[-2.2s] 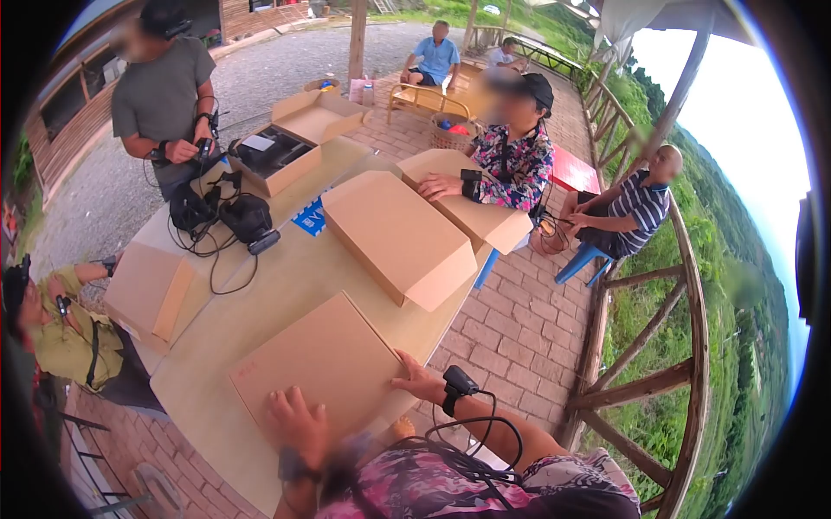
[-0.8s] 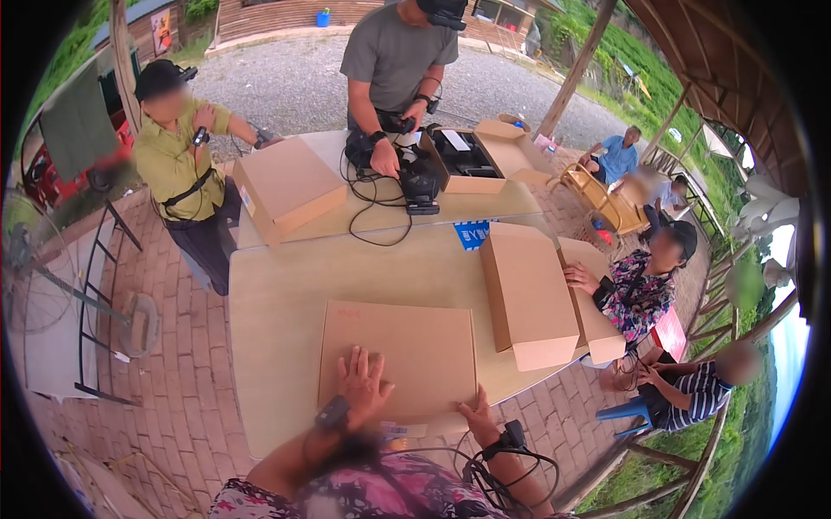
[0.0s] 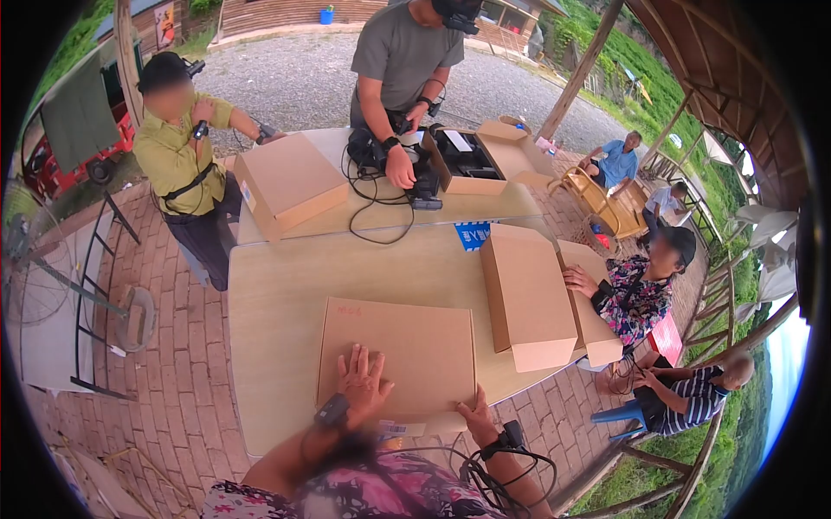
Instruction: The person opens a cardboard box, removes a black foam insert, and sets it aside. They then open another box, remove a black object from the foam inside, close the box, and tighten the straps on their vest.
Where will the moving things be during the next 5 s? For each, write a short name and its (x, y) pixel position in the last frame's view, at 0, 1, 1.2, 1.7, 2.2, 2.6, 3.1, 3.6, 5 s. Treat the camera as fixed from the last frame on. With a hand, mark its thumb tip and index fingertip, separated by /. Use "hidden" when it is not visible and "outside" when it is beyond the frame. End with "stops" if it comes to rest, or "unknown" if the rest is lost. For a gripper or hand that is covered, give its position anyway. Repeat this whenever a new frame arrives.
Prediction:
right hand: (458, 407)/(472, 383) (458, 406)/(472, 383) (457, 406)/(472, 383) (458, 404)/(471, 383) (458, 404)/(472, 382) (463, 407)/(480, 389) (469, 413)/(473, 403) (477, 416)/(472, 419) (487, 407)/(478, 418)

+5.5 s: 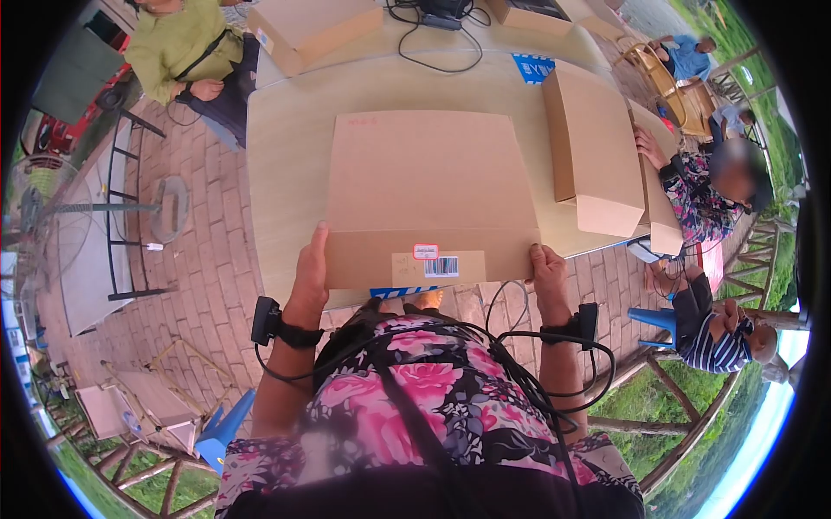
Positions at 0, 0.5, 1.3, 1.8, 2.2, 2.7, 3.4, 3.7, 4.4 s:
left hand: (319, 223)/(344, 233) (326, 235)/(342, 240) (328, 236)/(342, 245) (330, 236)/(341, 247) (330, 236)/(342, 247) (330, 237)/(340, 249) (330, 240)/(342, 246) stops
right hand: (534, 244)/(523, 253) (516, 244)/(509, 256) (512, 242)/(504, 248) (512, 243)/(505, 249) (511, 243)/(505, 250) (512, 243)/(504, 249) (511, 246)/(507, 247) stops

